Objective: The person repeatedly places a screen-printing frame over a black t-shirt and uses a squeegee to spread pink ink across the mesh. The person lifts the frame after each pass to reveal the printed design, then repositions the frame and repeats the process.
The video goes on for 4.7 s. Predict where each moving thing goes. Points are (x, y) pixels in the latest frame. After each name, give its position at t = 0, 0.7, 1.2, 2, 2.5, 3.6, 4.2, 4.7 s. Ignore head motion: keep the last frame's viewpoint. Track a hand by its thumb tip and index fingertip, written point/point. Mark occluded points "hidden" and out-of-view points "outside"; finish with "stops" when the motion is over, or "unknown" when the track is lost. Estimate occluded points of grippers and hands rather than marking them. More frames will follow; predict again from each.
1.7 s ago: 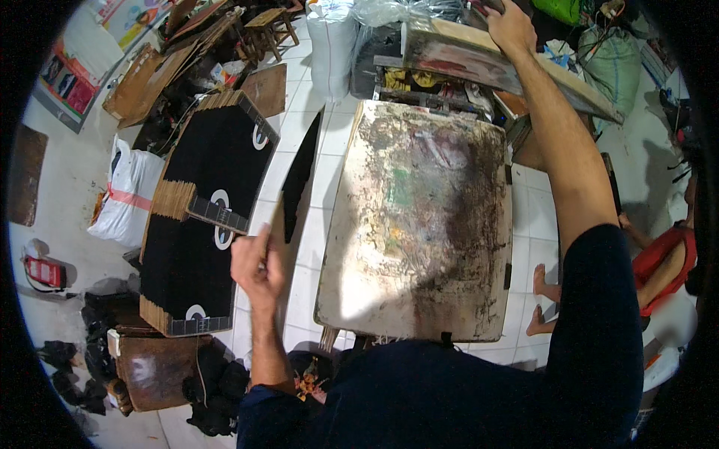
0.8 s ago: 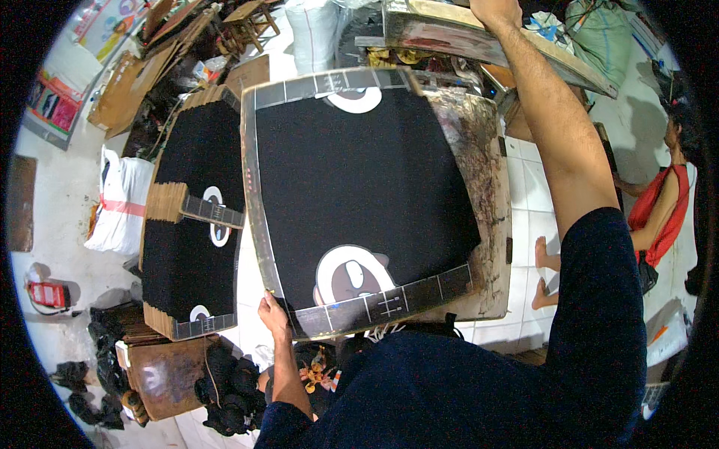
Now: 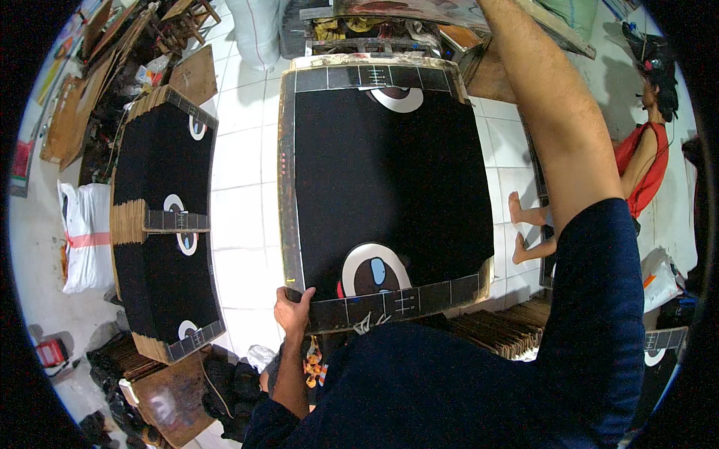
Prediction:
wooden screen-printing frame: (449, 11) outside (440, 84) (410, 106) (410, 107) (405, 105) (427, 93) (421, 25)
small squeegee: hidden hidden (424, 78) (379, 90) (382, 92) (389, 99) (418, 114) outside
left hand: (312, 290)/(287, 291) (312, 276)/(285, 276) (327, 128)/(349, 124) (372, 193)/(338, 167) (372, 194)/(337, 167) (376, 189)/(343, 162) (383, 163)/(341, 134) (291, 250)/(291, 254)
right hand: outside outside (425, 81)/(434, 68) (385, 92)/(376, 84) (391, 94)/(383, 89) (394, 100)/(384, 88) (425, 125)/(422, 107) outside

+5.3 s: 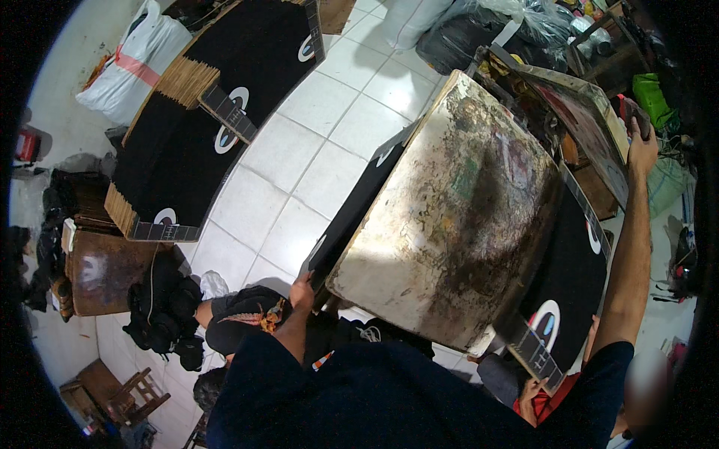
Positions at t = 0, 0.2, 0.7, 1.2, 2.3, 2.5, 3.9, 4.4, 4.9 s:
wooden screen-printing frame: (573, 123) (578, 129) (585, 130) (587, 125) (615, 162) (619, 169) hidden hidden (609, 149)
board with black printed shirt: (357, 208) (353, 211) (375, 161) (411, 182) (464, 233) (459, 235) (458, 231) (461, 228) (456, 225)
left hand: (309, 275)/(309, 269) (303, 259)/(303, 253) (348, 135)/(344, 124) (471, 342)/(490, 327) (346, 244)/(332, 249) (342, 262)/(318, 255) (344, 259)/(321, 251) (344, 258)/(321, 250) (341, 259)/(317, 239)
right hand: (633, 116)/(644, 118) (635, 113)/(645, 116) (635, 106)/(643, 105) (636, 102)/(643, 102) stops

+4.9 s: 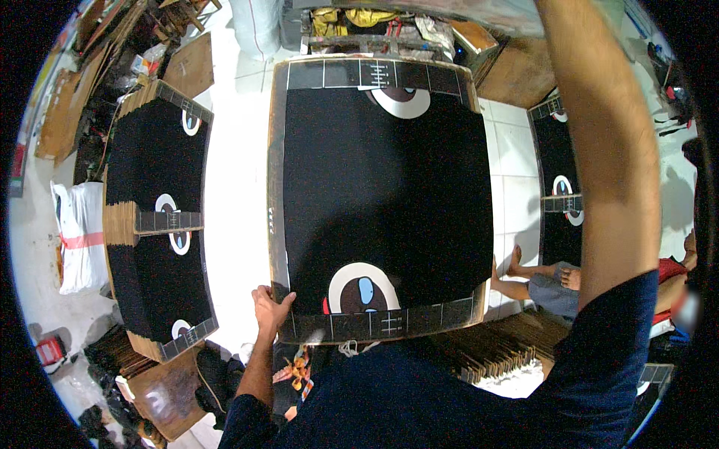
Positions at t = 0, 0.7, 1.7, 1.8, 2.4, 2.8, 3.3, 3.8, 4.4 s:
wooden screen-printing frame: (472, 11) (422, 116) (415, 117) (414, 116) (412, 114) (414, 113) (433, 111) (455, 10) outside
small squeegee: hidden (400, 110) (388, 113) (388, 114) (377, 84) (392, 114) (424, 118) (460, 15) outside
left hand: (294, 296)/(269, 291) (328, 192)/(337, 198) (370, 214)/(329, 183) (370, 213)/(329, 183) (363, 209)/(332, 183) (364, 209)/(333, 182) (378, 179)/(322, 144) (274, 256)/(275, 262) (302, 318)/(302, 312)

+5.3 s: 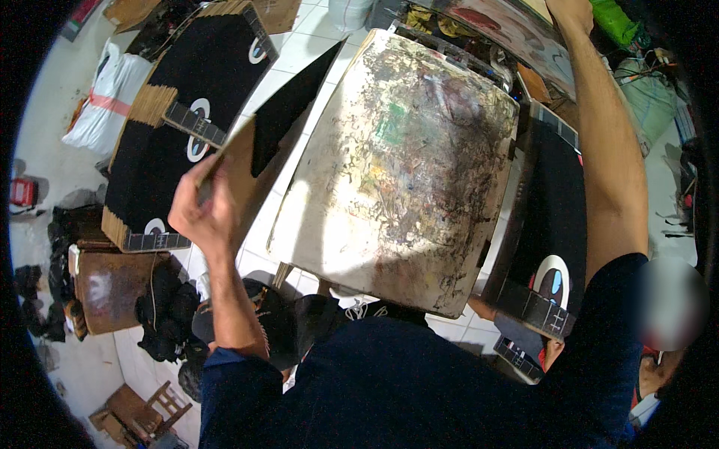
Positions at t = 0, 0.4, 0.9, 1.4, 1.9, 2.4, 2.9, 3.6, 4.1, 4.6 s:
wooden screen-printing frame: (517, 31) (509, 32) (514, 36) (543, 57) hidden hidden (534, 48) (468, 115) (460, 114) (459, 112)
small squeegee: hidden hidden hidden hidden hidden hidden hidden (452, 105) (441, 91) (441, 94)
board with black printed shirt: (264, 140) (351, 175) (341, 167) (411, 187) (398, 188) (400, 184) (403, 179) (390, 175) stops
left hand: (222, 167)/(217, 157) (445, 302)/(462, 275) (222, 213)/(226, 226) (279, 192)/(284, 208) (287, 211)/(266, 212) (290, 203)/(270, 197) (295, 206)/(270, 198) (364, 140)/(378, 151) (396, 180)/(368, 136) (395, 179)/(368, 135)

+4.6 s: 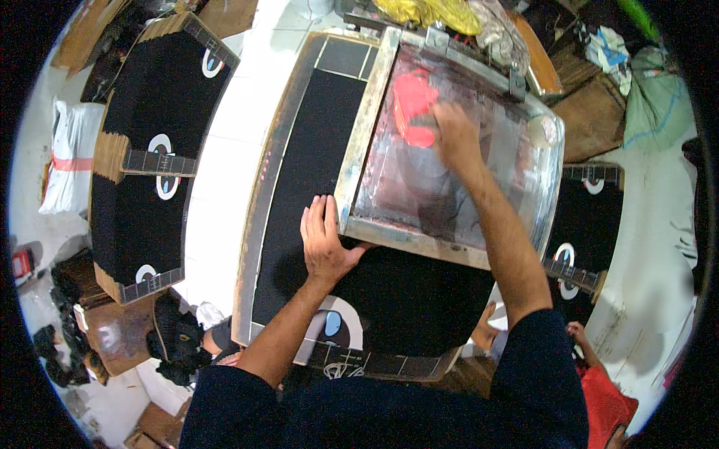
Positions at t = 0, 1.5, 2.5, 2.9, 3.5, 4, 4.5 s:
wooden screen-printing frame: (449, 148) (460, 161) (573, 50) (556, 40) (555, 44) (578, 77) (592, 72)
small squeegee: (425, 119) (439, 193) (607, 41) hidden hidden hidden hidden
board with black printed shirt: hidden hidden hidden hidden (209, 232) (318, 256) (318, 200)
left hand: (368, 241)/(327, 197) (373, 240)/(341, 201) (276, 300)/(279, 296) (274, 309)/(269, 300) (162, 247)/(158, 242) (447, 391)/(455, 383) (208, 298)/(217, 305)
right hand: (434, 129)/(427, 113) (449, 211)/(449, 187) unknown

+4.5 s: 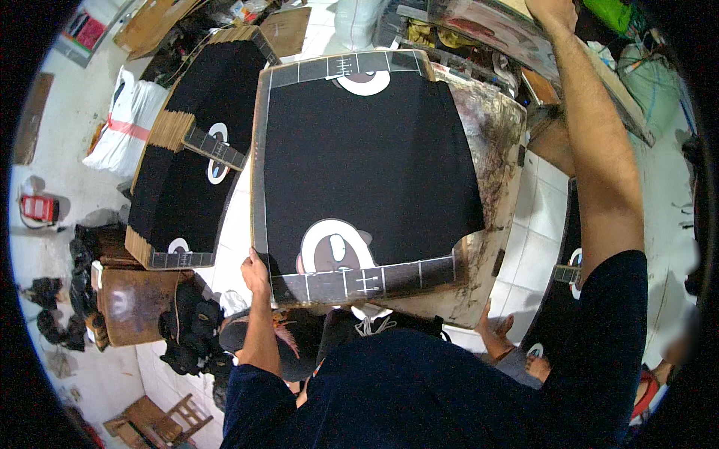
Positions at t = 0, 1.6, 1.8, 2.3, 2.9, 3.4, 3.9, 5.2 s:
wooden screen-printing frame: (528, 43) (535, 60) (546, 60) (476, 129) (466, 127) (466, 127) (463, 128) (486, 98)
small squeegee: hidden hidden hidden (456, 121) (446, 107) (447, 107) (454, 102) (503, 74)
board with black printed shirt: (362, 180) (415, 192) (416, 190) (405, 184) stops
left hand: (252, 249)/(256, 261) (307, 246)/(282, 233) (317, 225)/(289, 211) (371, 149)/(390, 161) (402, 191)/(379, 152) (401, 191)/(380, 150) (404, 188)/(386, 153) (441, 122)/(382, 70)
right hand: outside outside outside (462, 125)/(461, 113) (452, 108)/(447, 98) (454, 109)/(450, 100) (457, 110)/(454, 97) (502, 89)/(512, 75)

